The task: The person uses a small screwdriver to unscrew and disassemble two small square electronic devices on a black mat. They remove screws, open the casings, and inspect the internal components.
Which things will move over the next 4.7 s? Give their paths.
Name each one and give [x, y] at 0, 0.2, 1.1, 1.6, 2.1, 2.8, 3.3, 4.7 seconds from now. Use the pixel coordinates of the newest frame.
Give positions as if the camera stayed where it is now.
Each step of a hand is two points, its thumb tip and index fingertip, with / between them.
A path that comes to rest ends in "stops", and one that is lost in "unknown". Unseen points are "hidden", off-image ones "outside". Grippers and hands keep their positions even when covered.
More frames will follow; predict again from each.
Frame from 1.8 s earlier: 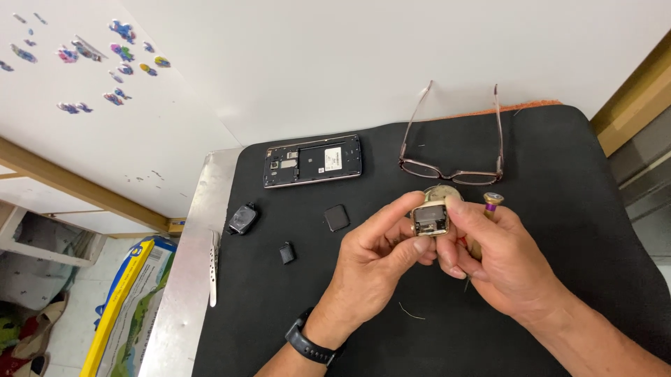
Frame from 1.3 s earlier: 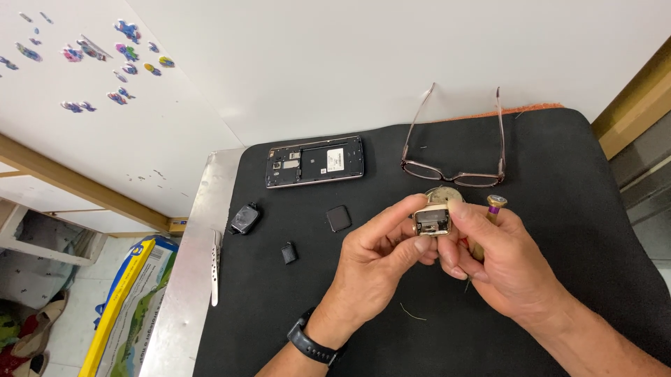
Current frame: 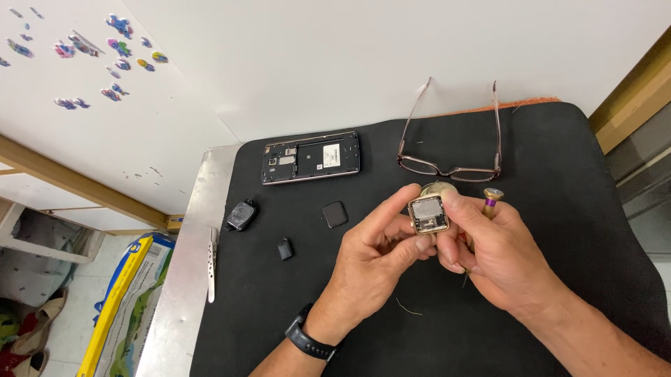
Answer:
left hand: [425, 244]/[415, 186] [424, 241]/[417, 188] [420, 237]/[418, 194] [421, 237]/[420, 198] [422, 239]/[419, 195] [414, 232]/[422, 191] [414, 234]/[419, 189] [416, 232]/[412, 195]
right hand: [446, 193]/[451, 254] [447, 194]/[443, 253] [448, 206]/[412, 208] [449, 209]/[413, 206] [447, 204]/[422, 224] [439, 197]/[445, 246] [438, 196]/[445, 246] [444, 209]/[411, 221]

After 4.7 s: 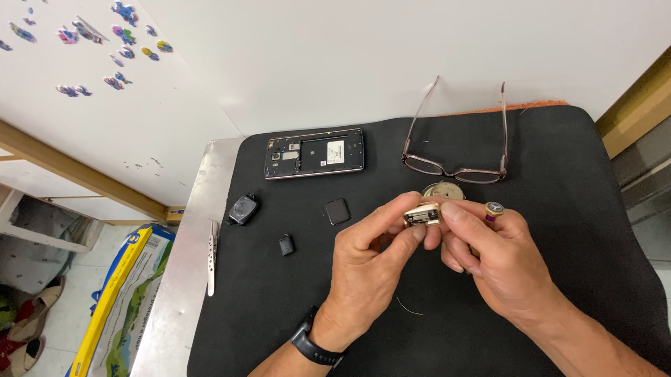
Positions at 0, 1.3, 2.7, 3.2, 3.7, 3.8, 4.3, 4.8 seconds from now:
open gold square smartwatch body: [423, 215] [427, 214] [415, 225] [411, 224] [411, 224] [412, 224] [413, 224] [414, 235]
small gold screwdriver with purple band: [478, 245] [490, 231] [571, 191] [556, 171] [491, 173] [491, 173] [489, 173] [494, 177]
left hand: [421, 231]/[419, 194] [419, 229]/[422, 195] [413, 237]/[419, 212] [410, 234]/[415, 211] [410, 232]/[417, 207] [412, 232]/[417, 207] [412, 233]/[418, 208] [407, 233]/[418, 221]
right hand: [449, 209]/[416, 220] [449, 207]/[423, 223] [550, 186]/[564, 146] [544, 148]/[559, 173] [487, 155]/[505, 139] [486, 155]/[504, 136] [485, 155]/[500, 136] [492, 155]/[501, 140]

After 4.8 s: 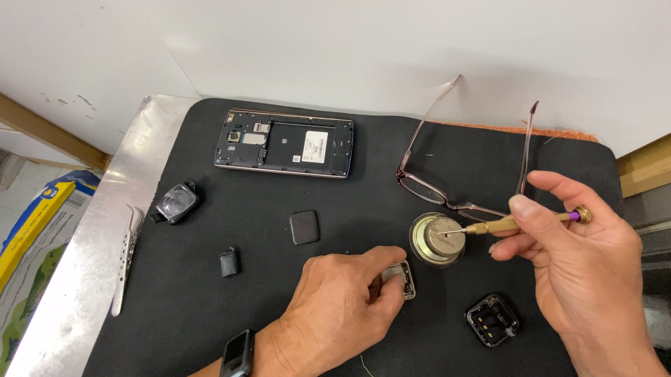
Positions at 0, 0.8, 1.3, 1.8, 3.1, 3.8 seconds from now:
small gold screwdriver with purple band: [510, 224] [513, 222] [518, 228] [519, 226] [487, 241] [491, 260]
left hand: [391, 279]/[406, 262] [393, 274]/[407, 265] [395, 273]/[407, 263] [396, 270]/[406, 258] [402, 259]/[404, 252] [400, 257]/[401, 261]
right hand: [516, 199]/[528, 179] [511, 200]/[534, 173] [509, 226]/[538, 170] [512, 218]/[541, 173] [497, 230]/[505, 189] [484, 248]/[513, 197]

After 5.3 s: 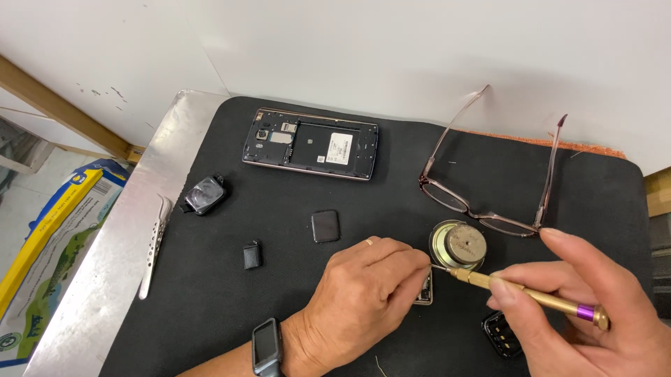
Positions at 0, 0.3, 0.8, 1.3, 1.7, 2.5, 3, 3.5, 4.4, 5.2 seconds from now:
small gold screwdriver with purple band: [516, 291] [521, 292] [518, 294] [512, 301] [514, 301] [515, 302] [515, 303] [514, 303] [513, 307] [528, 275]
right hand: [496, 283]/[544, 223] [500, 286]/[552, 223] [496, 291]/[543, 224] [493, 298]/[539, 236] [495, 302]/[538, 238] [496, 301]/[538, 241] [496, 297]/[538, 240] [496, 309]/[538, 235] [496, 306]/[538, 237] [534, 260]/[564, 206]

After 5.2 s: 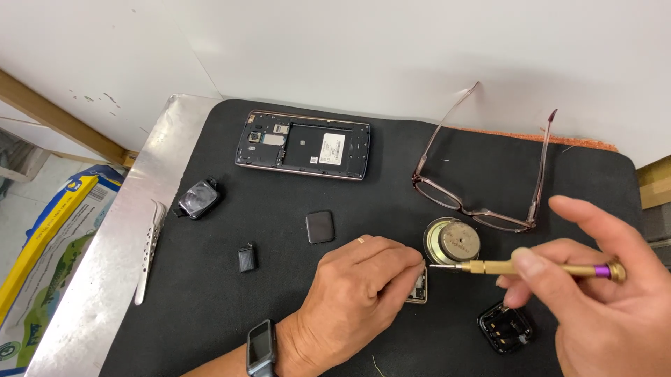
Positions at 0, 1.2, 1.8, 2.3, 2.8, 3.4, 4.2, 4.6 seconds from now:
open gold square smartwatch body: [416, 287] [415, 306] [406, 311] [337, 244] [383, 277] [384, 230] [451, 286] [448, 257]
small gold screwdriver with purple band: [520, 268] [568, 344] [529, 343] [596, 217] [587, 239] [566, 291] [629, 365] [622, 346]
left hand: [418, 260]/[421, 262] [412, 297]/[404, 303] [393, 294]/[380, 311] [332, 238]/[342, 238] [379, 267]/[387, 236] [387, 223]/[396, 207] [440, 285]/[440, 237] [434, 291]/[426, 220]
right hand: [525, 253]/[554, 199] [582, 328]/[620, 275] [544, 336]/[567, 295] [630, 229]/[581, 242] unknown

